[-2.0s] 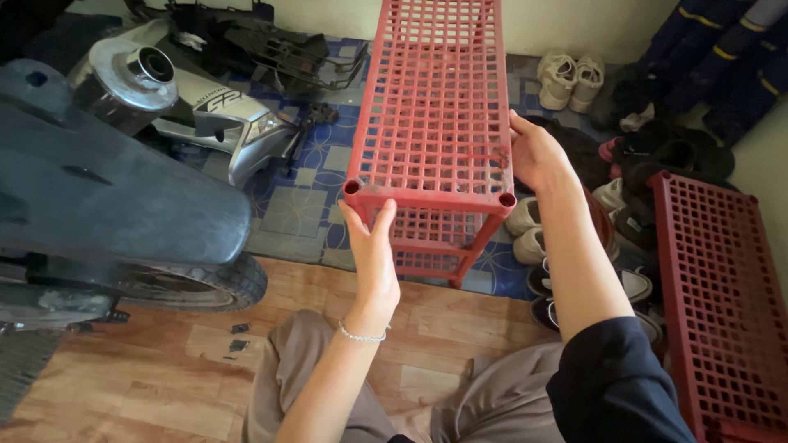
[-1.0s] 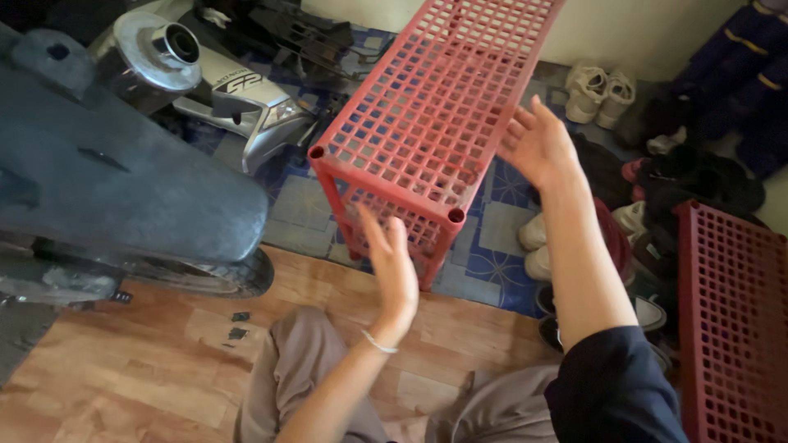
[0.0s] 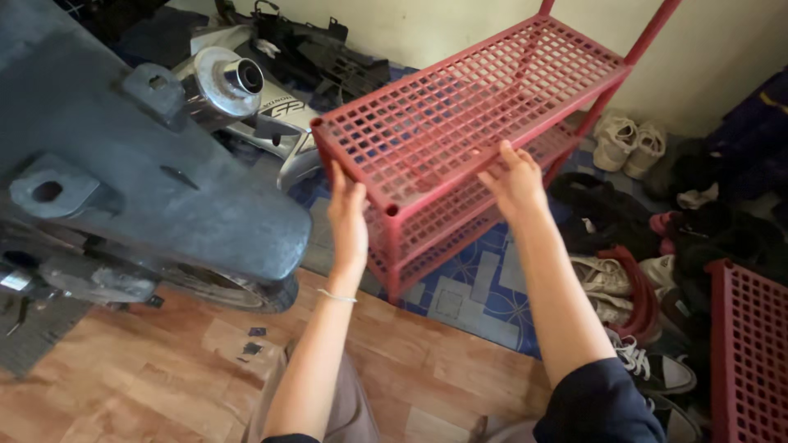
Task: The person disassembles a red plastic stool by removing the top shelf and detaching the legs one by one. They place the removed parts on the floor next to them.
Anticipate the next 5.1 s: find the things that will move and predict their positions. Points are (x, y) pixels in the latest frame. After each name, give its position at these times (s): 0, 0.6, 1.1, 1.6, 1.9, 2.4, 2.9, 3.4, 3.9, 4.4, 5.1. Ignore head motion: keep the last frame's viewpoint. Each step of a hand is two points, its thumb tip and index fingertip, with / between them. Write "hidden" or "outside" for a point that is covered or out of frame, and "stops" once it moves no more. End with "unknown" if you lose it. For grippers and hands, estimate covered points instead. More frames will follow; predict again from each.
red plastic shelf rack: (465, 141) (453, 135) (470, 136) (449, 148) (451, 152) (463, 139) (454, 138) (443, 136) (463, 159) (486, 148) (503, 170)
left hand: (356, 187)/(338, 160) (384, 224)/(372, 214) (338, 192)/(332, 186) (321, 206)/(297, 201) (347, 227)/(304, 227) (336, 200)/(300, 181) (323, 155)/(293, 135) (489, 210)/(445, 190) (513, 215)/(441, 176) (448, 192)/(420, 141) (428, 178)/(438, 133)
right hand: (507, 143)/(502, 147) (560, 130)/(549, 129) (559, 143)/(551, 145) (656, 144)/(702, 142) (650, 153)/(658, 150) (648, 160)/(661, 147) (597, 201)/(621, 190) (616, 196)/(639, 181) (576, 241)/(592, 222) (536, 265)/(553, 242) (551, 254)/(582, 225)

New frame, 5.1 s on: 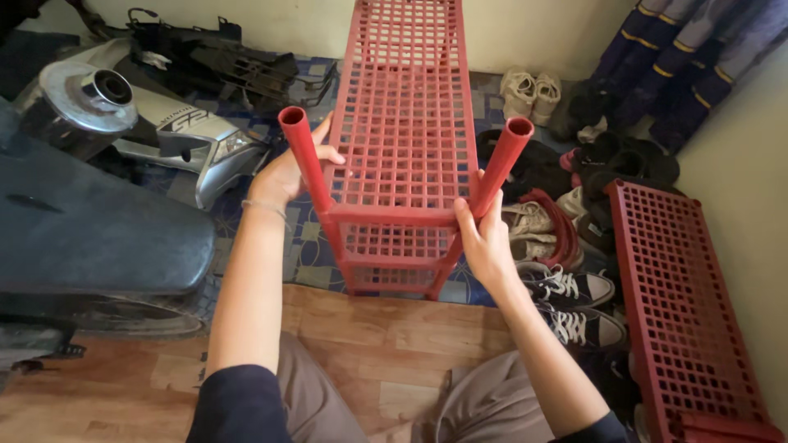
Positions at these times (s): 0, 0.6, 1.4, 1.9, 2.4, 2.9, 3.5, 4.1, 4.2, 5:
red plastic shelf rack: (404, 135) (393, 144) (393, 136) (393, 122) (449, 174) stops
red plastic leg tube: (499, 169) (489, 155) (495, 152) (557, 147) (652, 276) (709, 344) (698, 359) (693, 367) stops
left hand: (336, 157)/(340, 113) (438, 222)/(436, 206) (445, 217)/(446, 208) (440, 217)/(444, 207) (589, 292)/(583, 249) (670, 348)/(671, 329) (671, 359)/(677, 344) (644, 328)/(650, 298) (613, 311)/(620, 277) (296, 195)/(240, 171)
right hand: (462, 203)/(484, 172) (477, 143)/(479, 130) (466, 142)/(476, 149) (536, 126)/(546, 160) (686, 260)/(667, 259) (745, 336)/outside (756, 361)/(747, 367) (704, 316)/(738, 303) (658, 300)/(692, 283) (343, 177)/(352, 123)

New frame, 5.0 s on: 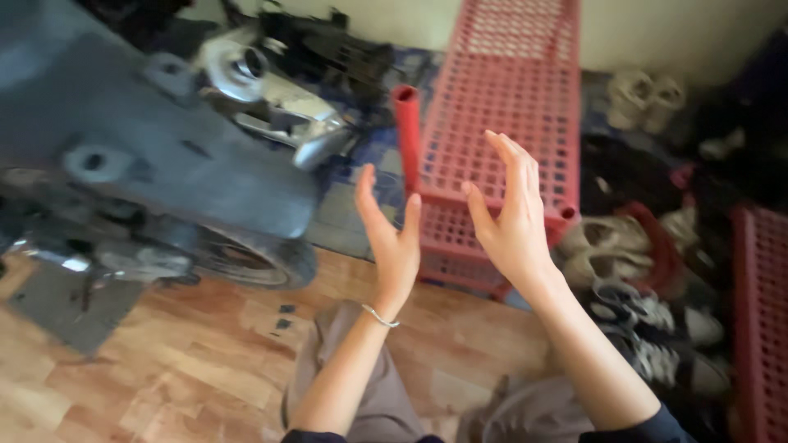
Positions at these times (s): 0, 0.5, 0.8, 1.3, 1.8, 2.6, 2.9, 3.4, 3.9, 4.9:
red plastic shelf rack: (507, 129) (494, 118) (501, 111) (503, 116) (497, 138) stops
red plastic leg tube: (408, 138) (394, 138) (397, 137) (397, 130) (460, 142) (718, 260) outside outside outside outside
left hand: (415, 197)/(368, 168) (415, 189)/(399, 159) (418, 190)/(405, 162) (422, 187)/(406, 160) (428, 196)/(407, 165) (654, 275)/(658, 252) (740, 340)/(740, 320) outside outside (698, 322)/(717, 285)
right hand: (470, 187)/(494, 135) (369, 113)/(385, 103) (367, 100)/(381, 111) (366, 102)/(376, 87) (495, 74)/(485, 92) outside outside outside outside outside

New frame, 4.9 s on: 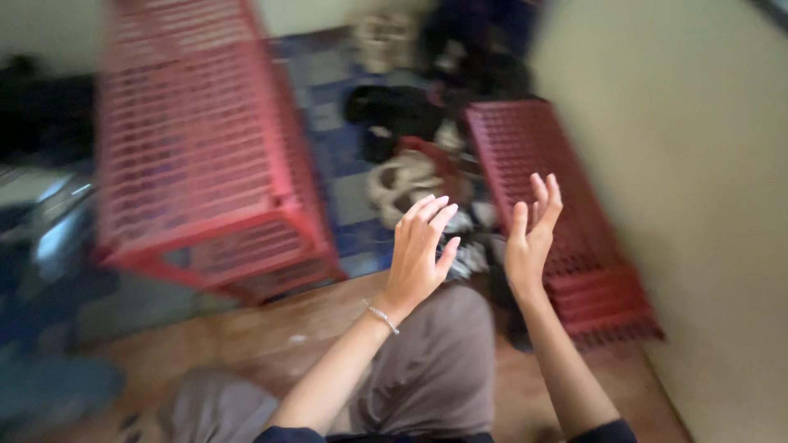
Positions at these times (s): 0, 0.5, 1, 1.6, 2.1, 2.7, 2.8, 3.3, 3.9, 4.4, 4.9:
red plastic shelf rack: (203, 154) (203, 154) (206, 154) (213, 138) (242, 173) (248, 180) (240, 181) (196, 197) (197, 198) (188, 198) (182, 186)
left hand: (456, 239)/(450, 204) (63, 284)/(5, 272) (119, 290)/(144, 268) (63, 185)/(111, 206) (175, 318)/(187, 301) (208, 319)/(215, 298) (198, 322)/(204, 300) (115, 352)/(145, 321) (193, 334)/(167, 319) (310, 289)/(326, 246) (312, 300)/(336, 274)
right hand: (521, 205)/(552, 177) (281, 216)/(276, 186) (300, 222)/(287, 206) (293, 110)/(284, 139) (366, 232)/(355, 233) (353, 245)/(344, 224) (348, 246)/(337, 227) (313, 280)/(303, 279) (316, 281)/(310, 269) (335, 283)/(335, 256) (317, 286)/(314, 269)

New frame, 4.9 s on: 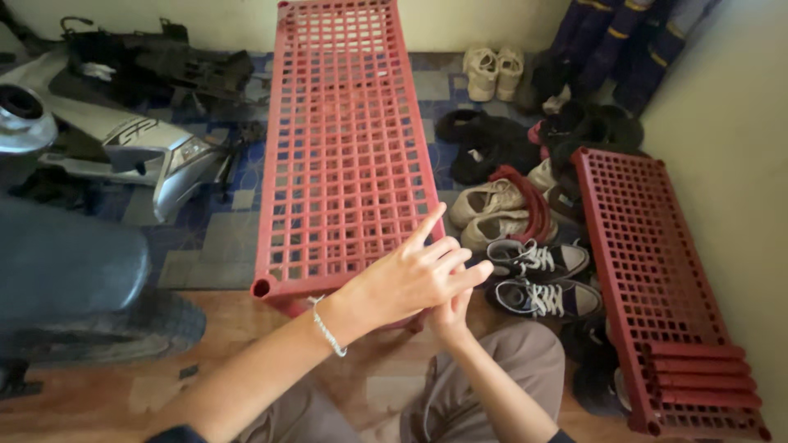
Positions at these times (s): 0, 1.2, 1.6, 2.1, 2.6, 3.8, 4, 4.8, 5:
red plastic shelf rack: (347, 160) (349, 169) (381, 169) (365, 176) (369, 175) (354, 173) (355, 170) (357, 166) (365, 172)
left hand: (452, 283)/(484, 263) (228, 210)/(234, 193) (332, 238)/(353, 228) (336, 240)/(351, 226) (343, 239)/(358, 228) (314, 274)/(292, 246) (395, 345)/(388, 330) (491, 313)/(472, 260) (410, 352)/(413, 327)
right hand: (435, 276)/(434, 260) (459, 258)/(442, 261) (542, 218)/(512, 197) (385, 308)/(380, 278) (387, 299)/(367, 299) (516, 240)/(522, 230) (511, 198)/(481, 191) (522, 204)/(487, 205) (522, 218)/(489, 197)

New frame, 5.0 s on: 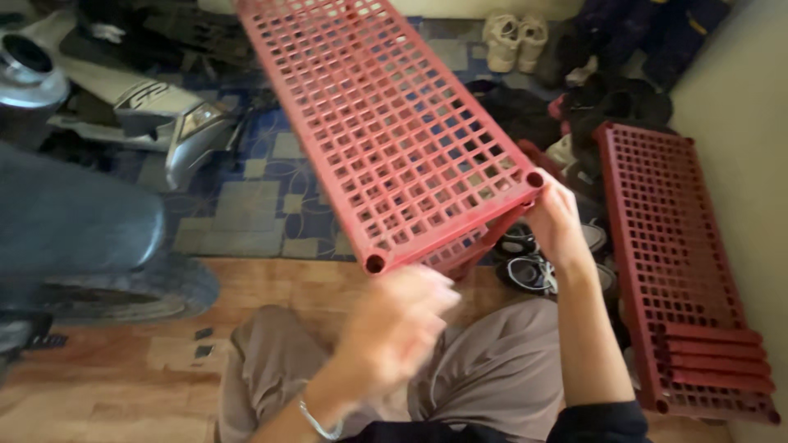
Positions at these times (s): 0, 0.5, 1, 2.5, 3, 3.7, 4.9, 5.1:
red plastic shelf rack: (388, 135) (401, 135) (387, 136) (366, 119) (361, 98) (354, 89) (324, 84) (314, 74)
left hand: (432, 321)/(437, 296) (386, 276)/(388, 249) (373, 268)/(383, 250) (263, 214)/(258, 208) (352, 258)/(331, 235) (291, 210)/(293, 234) (323, 184)/(284, 196) (322, 166)/(278, 175)
right hand: (553, 190)/(516, 168) (568, 181)/(527, 171) (551, 191)/(511, 183) (381, 282)/(376, 254) (476, 116)/(489, 95) (434, 125)/(431, 123) (493, 93)/(504, 81) (476, 121)/(490, 117)

